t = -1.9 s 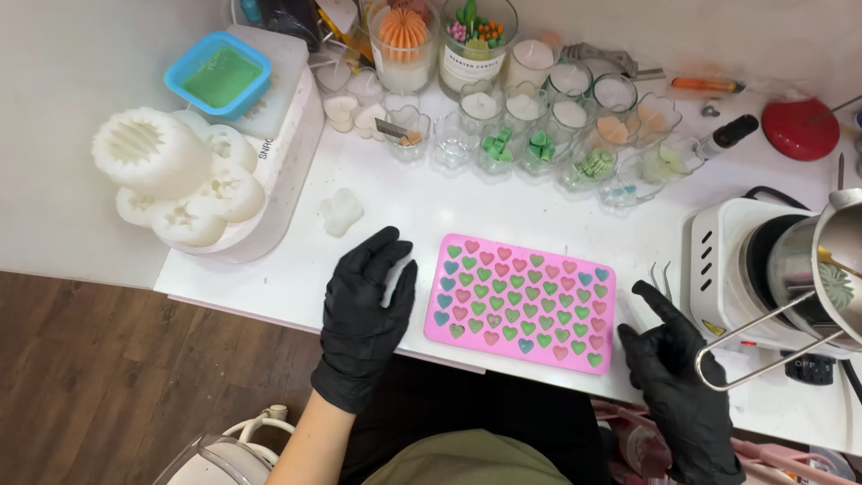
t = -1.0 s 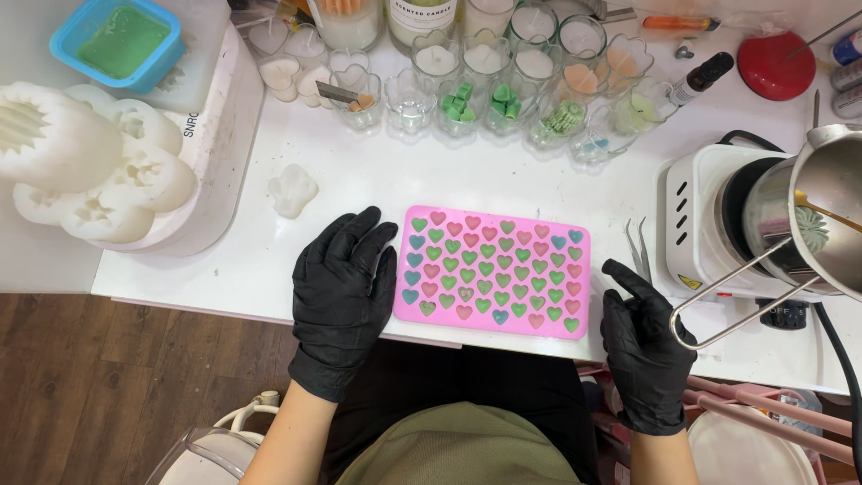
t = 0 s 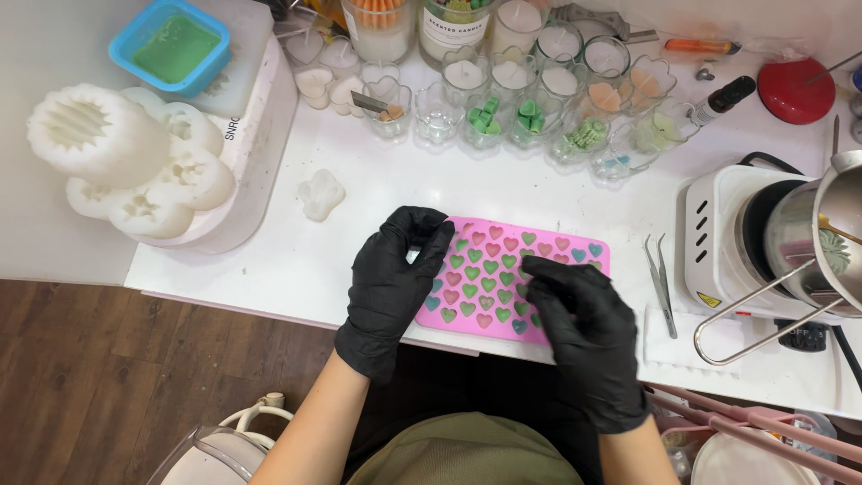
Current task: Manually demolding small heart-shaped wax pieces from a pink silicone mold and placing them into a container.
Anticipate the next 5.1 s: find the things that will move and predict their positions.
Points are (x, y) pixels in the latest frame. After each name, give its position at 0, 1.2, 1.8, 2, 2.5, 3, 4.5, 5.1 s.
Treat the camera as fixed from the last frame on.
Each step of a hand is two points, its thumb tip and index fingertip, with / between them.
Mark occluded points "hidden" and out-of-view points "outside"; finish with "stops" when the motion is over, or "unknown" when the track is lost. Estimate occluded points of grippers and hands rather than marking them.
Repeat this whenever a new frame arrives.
pink silicone heart mold: (509, 280) (505, 290) (509, 296) (498, 295) (498, 282) (490, 280) (491, 276) (499, 276)
green wax heart: hidden (453, 239) (467, 241) (473, 227) hidden hidden hidden hidden
left hand: (447, 233)/(434, 225) (437, 242)/(432, 230) (439, 248)/(437, 239) (422, 244)/(417, 240) (423, 249)/(412, 240) (427, 236)/(404, 226) (424, 244)/(423, 237) (432, 233)/(438, 246)
right hand: (534, 296)/(533, 270) (456, 275)/(456, 225) (458, 254)/(459, 227) (463, 238)/(467, 212) (491, 124)/(495, 72) (526, 217)/(541, 165) (458, 268)/(463, 225) (459, 269)/(466, 220)

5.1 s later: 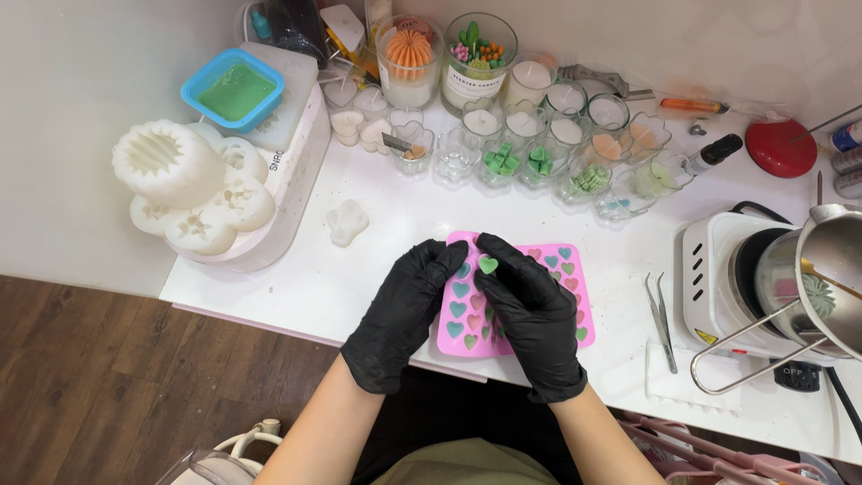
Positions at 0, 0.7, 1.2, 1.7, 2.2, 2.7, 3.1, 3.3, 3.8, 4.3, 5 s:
pink silicone heart mold: (515, 296) (510, 291) (510, 286) (506, 293) (518, 302) (522, 300) (506, 294) (504, 293) (522, 304) (522, 300) (537, 305)
green wax heart: (483, 266) (483, 266) (483, 266) (483, 266) (483, 266) (511, 280) (566, 237) (574, 225) (521, 148) hidden hidden
left hand: (456, 254)/(460, 266) (458, 264)/(454, 231) (447, 255)/(444, 217) (456, 275)/(452, 248) (464, 273)/(473, 261) (467, 268)/(486, 260) (463, 264)/(466, 260) (457, 263)/(456, 256) (481, 290)/(475, 257) (478, 271)/(471, 249) (507, 297)/(507, 271)
right hand: (479, 287)/(488, 243) (534, 152)/(538, 129) (558, 219)/(553, 192) (501, 282)/(496, 245) (481, 299)/(495, 255) (492, 303)/(504, 256) (575, 240)/(529, 231) (584, 223)/(541, 218) (511, 160)/(507, 143) (570, 232)/(567, 205) (515, 313)/(530, 270)

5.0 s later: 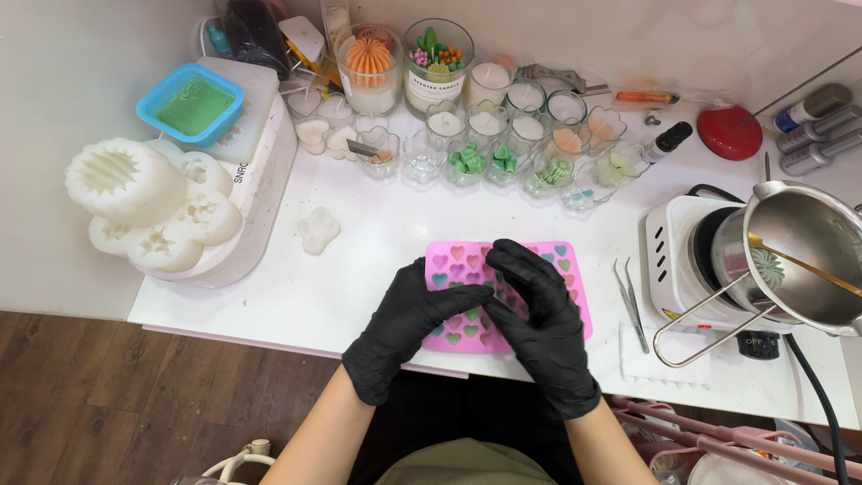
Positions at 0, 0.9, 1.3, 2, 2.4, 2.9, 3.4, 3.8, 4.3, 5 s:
pink silicone heart mold: (505, 296) (499, 298) (488, 292) (499, 289) (500, 289) (494, 291) (499, 294) (477, 288) (479, 280) (487, 282)
green wax heart: hidden (507, 281) (514, 261) hidden hidden hidden hidden hidden hidden hidden
green wax heart: hidden hidden hidden hidden hidden (503, 285) (528, 281) (517, 244) hidden hidden
left hand: (475, 290)/(475, 265) (477, 283)/(487, 265) (469, 274)/(476, 257) (472, 283)/(460, 262) (468, 278)/(444, 246) (476, 281)/(478, 268) (486, 282)/(492, 263) (464, 280)/(470, 265) (427, 256)/(406, 221) (475, 281)/(475, 222)
right hand: (485, 306)/(496, 262) (494, 309)/(504, 253) (504, 275)/(505, 243) (517, 183)/(515, 148) (548, 268)/(543, 237) (497, 304)/(506, 263) (516, 305)/(524, 260) (516, 258)/(511, 234) (489, 172)/(485, 134) (548, 280)/(549, 247)

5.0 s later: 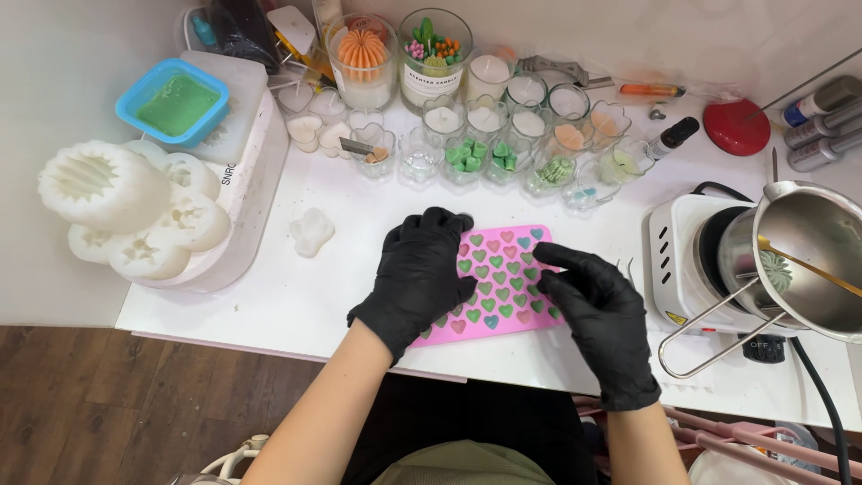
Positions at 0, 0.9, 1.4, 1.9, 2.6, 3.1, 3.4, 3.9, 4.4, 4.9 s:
pink silicone heart mold: (485, 286) (481, 288) (479, 296) (465, 298) (475, 294) (474, 305) (481, 315) (474, 308) (480, 300) (492, 300)
green wax heart: hidden (475, 269) (485, 268) (487, 219) (410, 159) (410, 159) (410, 159) (410, 159) hidden hidden
green wax heart: hidden hidden hidden hidden hidden (509, 261) (525, 258) (480, 164) hidden hidden
left hand: (472, 285)/(471, 223) (464, 268)/(464, 257) (467, 259)/(471, 229) (464, 268)/(465, 231) (474, 252)/(460, 241) (466, 253)/(475, 248) (473, 257)/(487, 251) (450, 254)/(468, 248) (473, 289)/(471, 249) (472, 290)/(470, 241)
right hand: (548, 283)/(549, 249) (464, 290)/(484, 239) (476, 291)/(484, 243) (473, 226)/(481, 180) (526, 237)/(529, 197) (490, 289)/(509, 242) (518, 272)/(522, 241) (474, 176)/(475, 150) (562, 179)/(539, 160) (597, 268)/(579, 247)

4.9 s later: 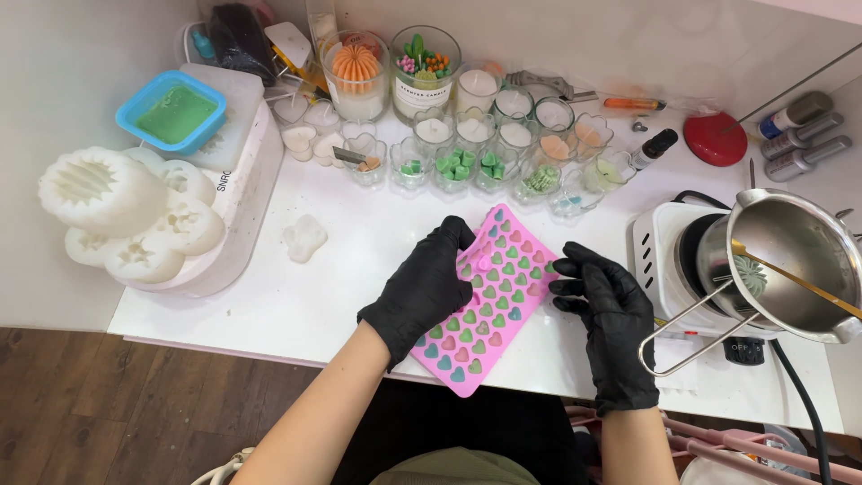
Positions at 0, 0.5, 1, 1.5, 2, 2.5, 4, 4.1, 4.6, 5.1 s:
pink silicone heart mold: (488, 300) (482, 296) (478, 295) (479, 293) (476, 294) (471, 297) (474, 296) (476, 294) (492, 287) (494, 279)
green wax heart: hidden hidden hidden hidden (526, 248) (540, 238) hidden hidden hidden hidden
green wax heart: hidden hidden hidden hidden hidden hidden (523, 258) (526, 255) (538, 246) (540, 238)
left hand: (468, 291)/(466, 243) (478, 244)/(470, 242) (488, 235)/(465, 218) (517, 225)/(485, 229) (502, 225)/(491, 236) (492, 222)/(501, 232) (505, 244)/(516, 236) (506, 243)/(518, 237) (506, 236)/(525, 230) (509, 238)/(524, 222)
right hand: (588, 269)/(571, 249) (513, 298)/(493, 263) (525, 289)/(509, 252) (532, 276)/(543, 241) (526, 267)/(541, 234) (533, 249)/(540, 221) (509, 283)/(535, 234) (509, 282)/(537, 231) (518, 271)/(543, 221) (530, 250)/(543, 226)

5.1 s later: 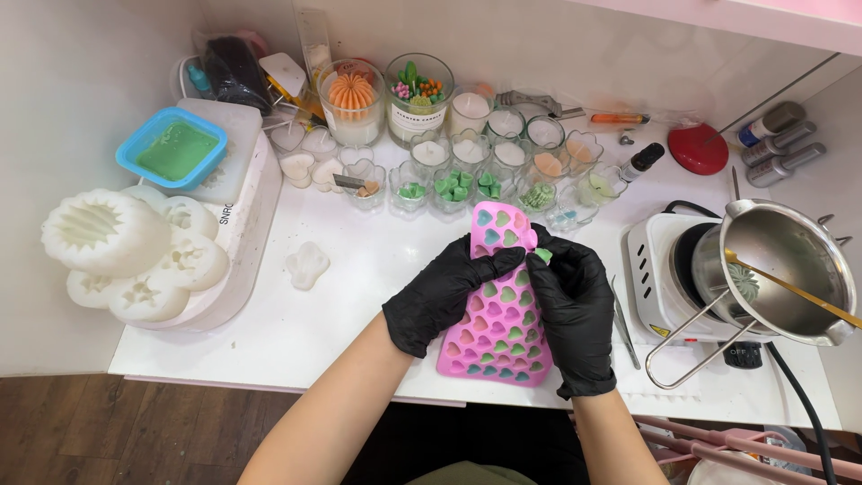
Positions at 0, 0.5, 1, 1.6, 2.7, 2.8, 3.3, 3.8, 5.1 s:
pink silicone heart mold: (500, 298) (499, 293) (497, 301) (501, 298) (503, 299) (505, 295) (500, 300) (501, 304) (495, 320)
green wax heart: (543, 255) (575, 213) hidden hidden hidden hidden hidden hidden hidden
green wax heart: hidden hidden hidden (548, 235) (540, 230) (554, 214) hidden hidden hidden
left hand: (514, 257)/(526, 239) (507, 247)/(511, 239) (514, 249)/(517, 241) (512, 248)/(516, 237) (508, 247)/(515, 234) (508, 246)/(515, 233) (492, 233)/(503, 227) (501, 240)/(501, 229) (531, 258)/(537, 231)
right hand: (534, 267)/(545, 243) (562, 223)/(567, 199) (513, 170)/(519, 154) (559, 257)/(548, 250) (531, 244)/(537, 213) (544, 225)/(542, 204) (457, 175)/(462, 119) (568, 253)/(554, 241) (526, 283)/(538, 261)

